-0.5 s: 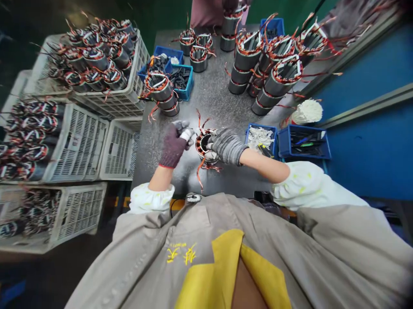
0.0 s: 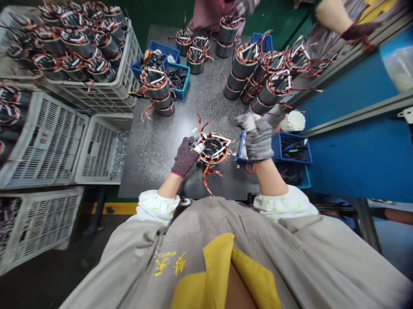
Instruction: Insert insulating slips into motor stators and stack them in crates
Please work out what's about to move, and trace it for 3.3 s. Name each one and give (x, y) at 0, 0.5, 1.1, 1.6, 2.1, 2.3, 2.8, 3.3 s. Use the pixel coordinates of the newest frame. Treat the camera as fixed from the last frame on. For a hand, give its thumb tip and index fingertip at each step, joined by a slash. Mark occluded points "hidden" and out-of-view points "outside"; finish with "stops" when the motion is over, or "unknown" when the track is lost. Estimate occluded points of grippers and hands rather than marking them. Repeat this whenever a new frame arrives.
motor stator with long orange leads: (212, 149) (212, 149) (219, 148) (223, 147) (216, 150) stops
left hand: (201, 145)/(196, 141) (201, 144)/(196, 139) (219, 138)/(221, 132) (216, 135)/(215, 130) (209, 135)/(207, 135) (209, 135)/(207, 135) (213, 138)/(211, 133) (212, 138)/(210, 134)

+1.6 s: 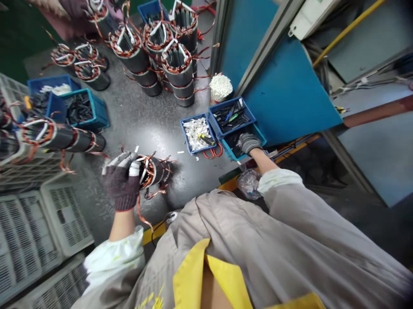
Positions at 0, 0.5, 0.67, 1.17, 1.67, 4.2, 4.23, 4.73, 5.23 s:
motor stator with long orange leads: (147, 172) (145, 178) (147, 176) (146, 175) (146, 176) (112, 198) (112, 197) (114, 195) (114, 195)
black insulating slip: hidden (165, 152) (158, 154) (158, 154) (156, 158) hidden hidden hidden hidden
left hand: (135, 163)/(136, 156) (132, 165)/(133, 164) (132, 164)/(134, 163) (139, 164)/(136, 159) (139, 165)/(138, 160) (130, 193)/(125, 194) (127, 192)/(123, 192) (156, 164)/(156, 157) (154, 168)/(153, 163)
right hand: (236, 142)/(238, 145) (163, 149)/(169, 153) (157, 149)/(162, 152) (155, 145)/(156, 152) (154, 153)/(161, 154) (231, 146)/(234, 146) (233, 146)/(236, 146) (237, 148)/(239, 146) (227, 146)/(226, 144)

